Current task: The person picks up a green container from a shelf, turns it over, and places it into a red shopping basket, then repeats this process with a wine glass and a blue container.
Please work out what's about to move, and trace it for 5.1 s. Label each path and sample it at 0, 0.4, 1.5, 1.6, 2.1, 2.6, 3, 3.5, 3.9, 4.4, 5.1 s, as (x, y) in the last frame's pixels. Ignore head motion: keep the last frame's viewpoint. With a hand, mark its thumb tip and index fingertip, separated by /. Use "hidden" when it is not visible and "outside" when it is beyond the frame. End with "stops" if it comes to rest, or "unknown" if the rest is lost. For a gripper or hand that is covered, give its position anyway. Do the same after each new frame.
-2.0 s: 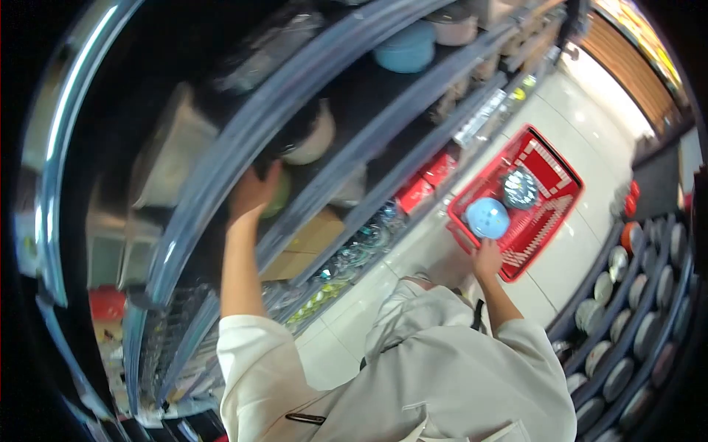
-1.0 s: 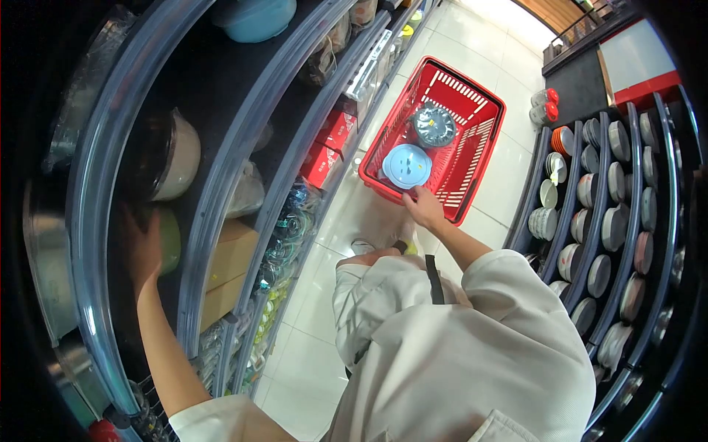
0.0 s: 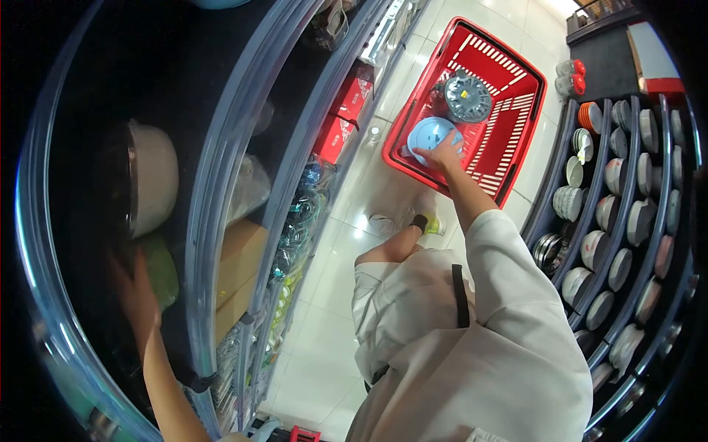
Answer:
light blue lidded container with handle: (434, 140) (434, 140) (434, 140) (434, 140) (435, 144) (435, 146) (434, 147) (431, 145) (430, 145) (436, 137) (458, 137)
right hand: (415, 152)/(456, 128) (407, 136)/(456, 130) unknown

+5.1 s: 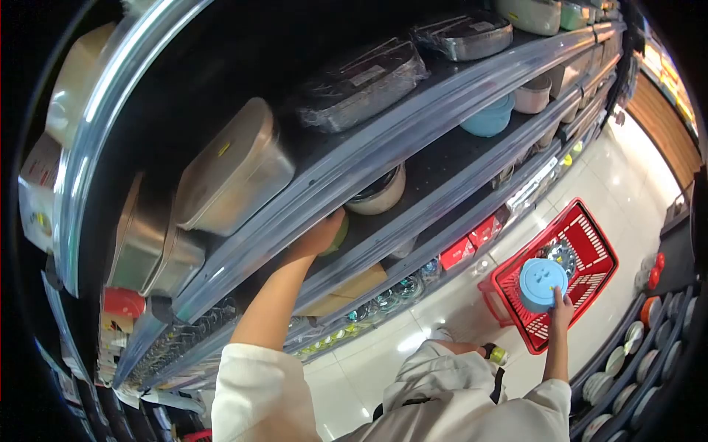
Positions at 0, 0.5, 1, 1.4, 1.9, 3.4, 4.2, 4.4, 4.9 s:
light blue lidded container with handle: (542, 284) (554, 302) (526, 297) (512, 311) (486, 317) (430, 350) (418, 358) (421, 352) (446, 305)
left hand: (347, 214)/(325, 186) (342, 219)/(314, 189) (342, 217)/(313, 188) (338, 211)/(312, 192) (352, 289)/(356, 280) (361, 330)/(405, 316) (358, 326)/(399, 322) (358, 317)/(399, 316) (341, 303)/(373, 296)
right hand: (559, 287)/(555, 288) (571, 315)/(568, 308) (555, 322)/(546, 307) (544, 331)/(537, 312) (520, 334)/(516, 314) (466, 385)/(493, 330) (439, 401)/(444, 353) (440, 394)/(450, 346) (454, 356)/(480, 308)

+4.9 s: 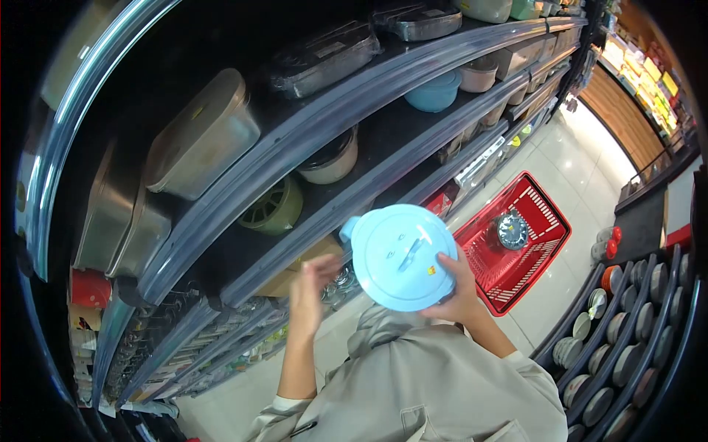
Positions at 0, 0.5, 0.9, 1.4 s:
light blue lidded container with handle: (404, 257) (421, 160) (397, 126) (396, 118)
left hand: (304, 262)/(332, 257) (241, 263)/(248, 268) (254, 261)/(255, 267) (255, 262)/(256, 271)
right hand: (419, 309)/(437, 256) (424, 212)/(456, 163) (395, 159)/(422, 115) (389, 136)/(415, 101)

